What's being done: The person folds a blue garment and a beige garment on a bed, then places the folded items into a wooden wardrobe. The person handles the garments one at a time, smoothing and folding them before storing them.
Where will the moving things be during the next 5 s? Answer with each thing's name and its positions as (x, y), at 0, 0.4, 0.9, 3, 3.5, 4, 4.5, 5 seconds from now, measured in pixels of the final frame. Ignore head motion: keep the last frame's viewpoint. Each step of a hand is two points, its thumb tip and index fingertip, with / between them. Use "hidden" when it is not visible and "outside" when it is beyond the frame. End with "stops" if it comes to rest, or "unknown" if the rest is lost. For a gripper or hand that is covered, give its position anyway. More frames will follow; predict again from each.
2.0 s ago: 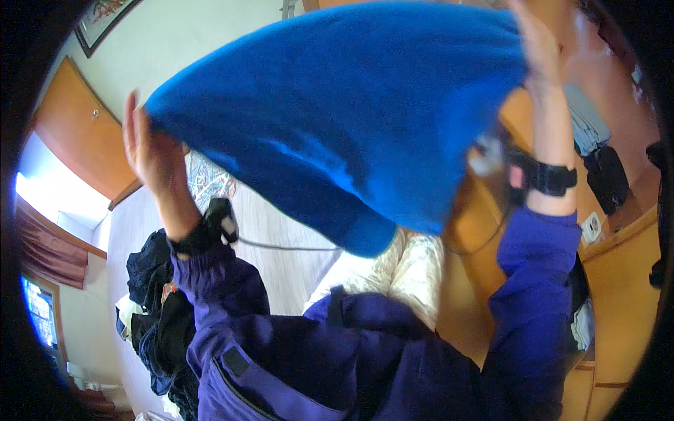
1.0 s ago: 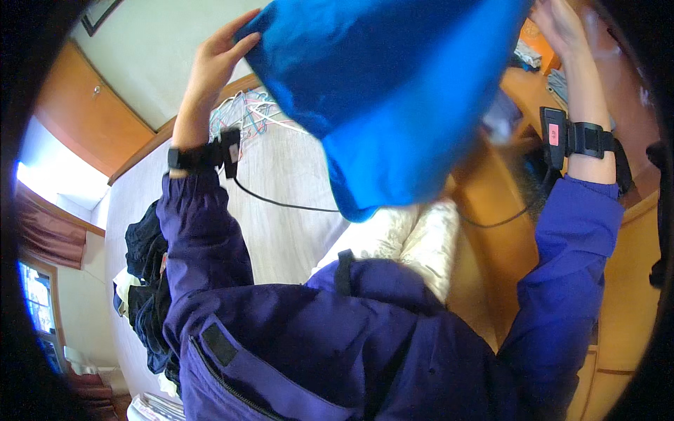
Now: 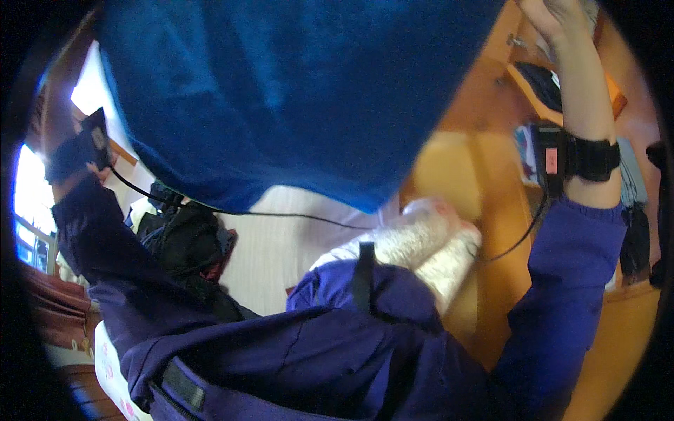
blue cloth with green trim: (295, 89) (311, 94) (295, 56) (449, 90) (404, 106) (335, 96) (325, 70) (288, 57)
left hand: (104, 21)/(110, 10) (168, 34)/(176, 26) (164, 17)/(162, 9) unknown

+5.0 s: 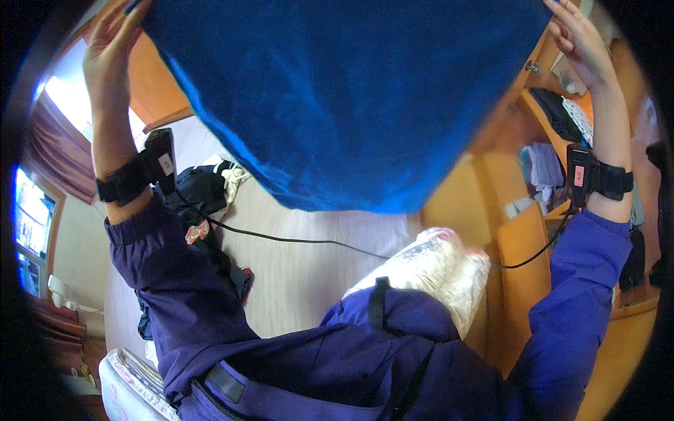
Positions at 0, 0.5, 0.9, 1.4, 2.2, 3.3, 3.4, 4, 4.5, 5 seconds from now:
blue cloth with green trim: (348, 89) (339, 119) (308, 54) (346, 219) (288, 230) (301, 233) (301, 236) (309, 220) (343, 166) (334, 131)
left hand: (129, 19)/(129, 8) (211, 37)/(212, 35) (141, 117)/(144, 105) (290, 314)/(292, 310) (177, 270)/(183, 270) (278, 362)/(284, 368) (278, 362)/(287, 369) (246, 332)/(259, 336) (151, 251)/(159, 249) (140, 167)/(147, 175)
right hand: (549, 7)/(548, 4) (447, 4)/(443, 5) (498, 49)/(487, 37) (436, 262)/(431, 259) (325, 319)/(320, 314) (380, 180)/(384, 182) (380, 181)/(383, 183) (370, 156)/(379, 167) (478, 76)/(482, 87) (485, 69)/(488, 88)

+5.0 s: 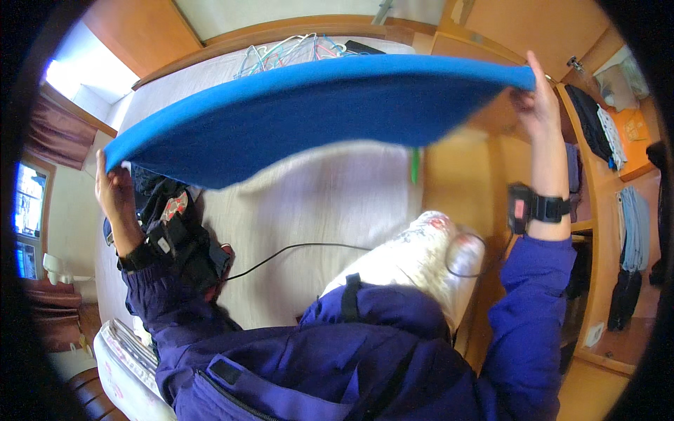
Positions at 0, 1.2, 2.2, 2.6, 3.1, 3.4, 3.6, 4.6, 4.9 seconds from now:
blue cloth with green trim: (316, 111) (328, 191) (321, 195) (316, 190) (317, 192) (314, 193) (312, 196) (322, 181) (322, 181)
left hand: (101, 155)/(109, 163) (231, 162)/(231, 154) (230, 165)/(225, 159) (229, 171)/(231, 165) (218, 173)/(217, 169) (208, 169)/(206, 172) (210, 169)/(208, 172) (317, 174)/(306, 154) (317, 175)/(306, 156)
right hand: (531, 55)/(531, 78) (396, 123)/(398, 120) (384, 124)/(388, 123) (384, 121)/(386, 120) (388, 123)/(390, 119) (383, 114)/(386, 114) (381, 114)/(384, 115) (400, 132)/(405, 135) (391, 112)/(393, 113)

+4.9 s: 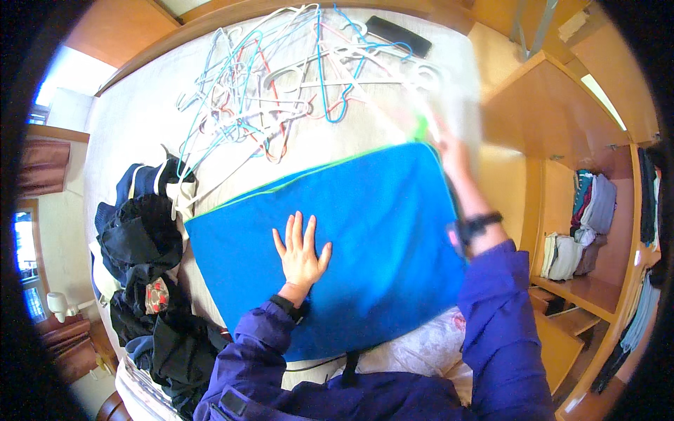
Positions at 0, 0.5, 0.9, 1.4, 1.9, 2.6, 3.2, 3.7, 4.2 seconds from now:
blue cloth with green trim: (332, 247) (332, 247) (332, 247) (332, 247) (332, 247) (324, 256) (336, 253) (336, 261) (285, 261)
white plastic hanger: (394, 91) (387, 68) (401, 77) stops
right hand: (433, 139)/(434, 138) (421, 86)/(426, 87) (325, 234)/(321, 202) (431, 184)/(450, 161) (461, 252)/(476, 241) (460, 267)/(462, 260) (461, 266)/(462, 263) (468, 273)/(468, 269) (292, 324)/(292, 309)

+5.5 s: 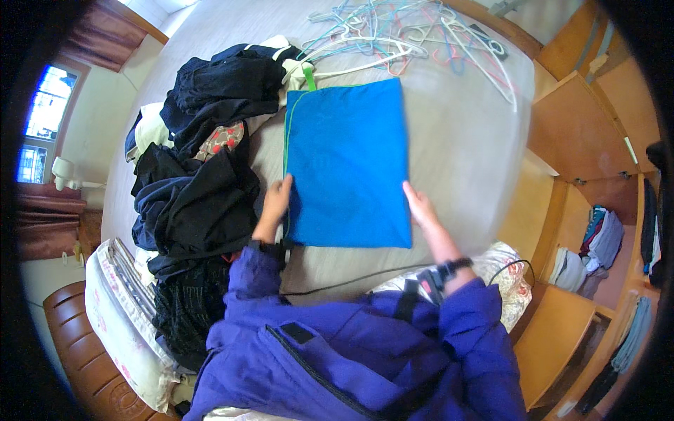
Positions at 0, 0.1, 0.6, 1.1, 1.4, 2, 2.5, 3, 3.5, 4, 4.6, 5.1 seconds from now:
blue cloth with green trim: (348, 166) (347, 166) (348, 165) (396, 176) (440, 167) (426, 167) (405, 177) (406, 181) (409, 177) (415, 174) stops
left hand: (289, 176)/(286, 183) (294, 200)/(288, 207) (290, 217)/(285, 225) (388, 257)/(382, 266) (456, 259)/(458, 252) (352, 146)/(335, 150) (303, 198)/(280, 185) (436, 156)/(438, 133) (350, 134)/(342, 111) unknown
right hand: (402, 183)/(402, 198) (402, 177)/(402, 191) (394, 213)/(394, 218) (481, 178)/(478, 179) (524, 129)/(530, 121) (474, 186)/(479, 195) (474, 168)/(480, 172) (472, 128)/(478, 144) (480, 126)/(487, 132) (417, 139)/(430, 119) (384, 173)/(398, 148) (473, 183)/(489, 184)

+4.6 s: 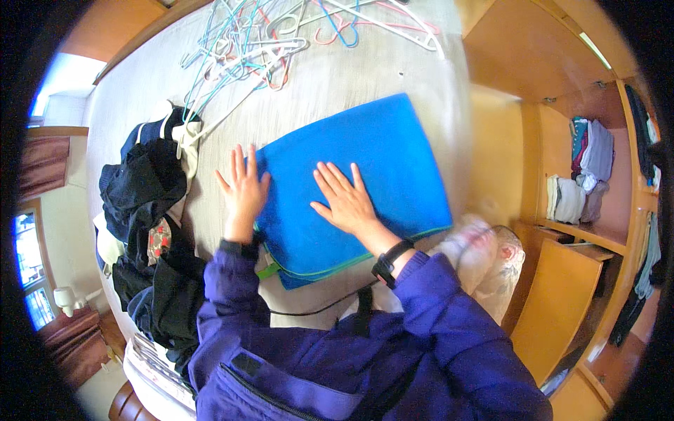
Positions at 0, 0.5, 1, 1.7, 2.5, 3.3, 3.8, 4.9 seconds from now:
blue cloth with green trim: (348, 187) (348, 187) (338, 192) (299, 210) (303, 209) (311, 204) (304, 212) (309, 203)
left hand: (267, 173)/(250, 145) (312, 255)/(290, 232) (348, 237)/(336, 219) (294, 243)/(296, 234) (290, 239)/(287, 227) (266, 203)/(268, 200) (266, 213)/(272, 210) (266, 204)/(272, 202)
right hand: (310, 203)/(314, 168) (418, 164)/(439, 156) (414, 193)/(420, 177) (312, 309)/(301, 294) (359, 287)/(355, 275) (291, 167)/(286, 132) (279, 132)/(295, 140) (320, 221)/(312, 185)

